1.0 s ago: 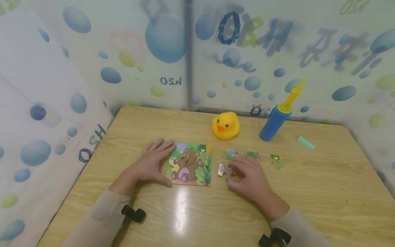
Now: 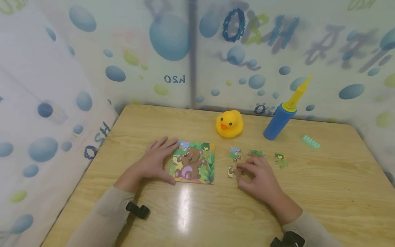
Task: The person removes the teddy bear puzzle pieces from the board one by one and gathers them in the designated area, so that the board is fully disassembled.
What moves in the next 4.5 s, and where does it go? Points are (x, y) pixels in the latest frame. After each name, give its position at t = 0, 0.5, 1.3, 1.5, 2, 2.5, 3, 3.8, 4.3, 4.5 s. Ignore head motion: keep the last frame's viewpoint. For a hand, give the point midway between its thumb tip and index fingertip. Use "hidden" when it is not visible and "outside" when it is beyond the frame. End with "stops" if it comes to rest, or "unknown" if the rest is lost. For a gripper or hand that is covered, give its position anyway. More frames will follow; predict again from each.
right hand: (235, 172) (236, 171) (218, 168) (209, 167) (194, 166) (185, 159) stops

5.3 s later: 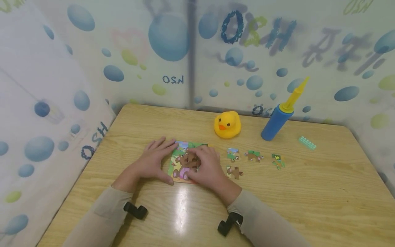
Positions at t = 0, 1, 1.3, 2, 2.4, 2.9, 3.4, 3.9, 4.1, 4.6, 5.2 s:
brown puzzle piece with bear chest: (191, 162) (192, 164) (197, 166) (231, 169) (250, 173) (256, 174) stops
right hand: (183, 161) (186, 161) (194, 165) (230, 170) (249, 172) (256, 177) (255, 177) (254, 172) (249, 170) (224, 168) (202, 164)

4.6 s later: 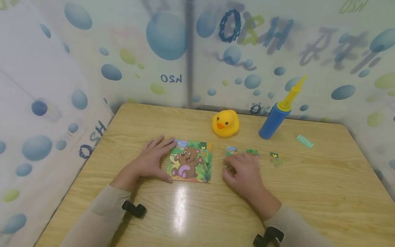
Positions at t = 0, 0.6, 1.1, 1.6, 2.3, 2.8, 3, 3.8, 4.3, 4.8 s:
right hand: (222, 166) (200, 162) (196, 165) (195, 165) (195, 166) (197, 164) (197, 164) (199, 163) (197, 166) (200, 170)

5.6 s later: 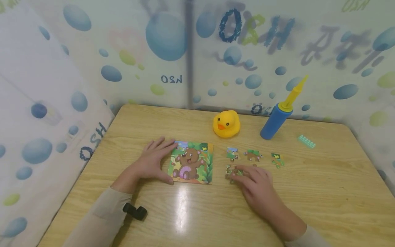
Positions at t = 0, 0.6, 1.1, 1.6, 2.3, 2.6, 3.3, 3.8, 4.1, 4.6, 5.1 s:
green and brown puzzle piece with bear paw: (234, 174) (260, 177) (275, 180) (280, 181) stops
right hand: (230, 181) (258, 181) (276, 181) (279, 182) (279, 180) (281, 179) (277, 178) (250, 181) (229, 183) (196, 188) (185, 180)

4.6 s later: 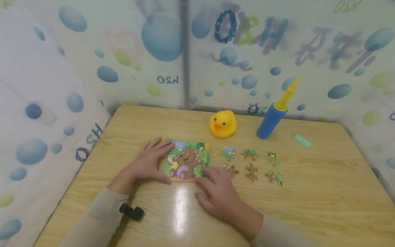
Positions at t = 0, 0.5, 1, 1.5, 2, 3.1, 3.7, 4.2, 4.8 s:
right hand: (193, 187) (182, 180) (172, 170) (168, 167) stops

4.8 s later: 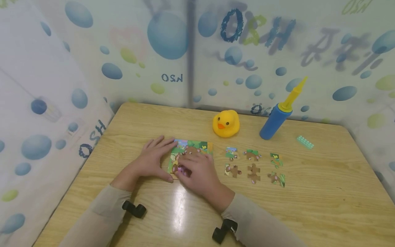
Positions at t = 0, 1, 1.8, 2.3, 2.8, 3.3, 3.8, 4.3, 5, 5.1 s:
yellow and purple puzzle piece with bear foot: (180, 167) (221, 188) (232, 197) (232, 197) (232, 197) (232, 197) (233, 194) stops
right hand: (173, 167) (218, 195) (231, 204) (232, 206) (231, 204) (230, 203) (223, 192) (199, 185) (187, 173) (188, 171)

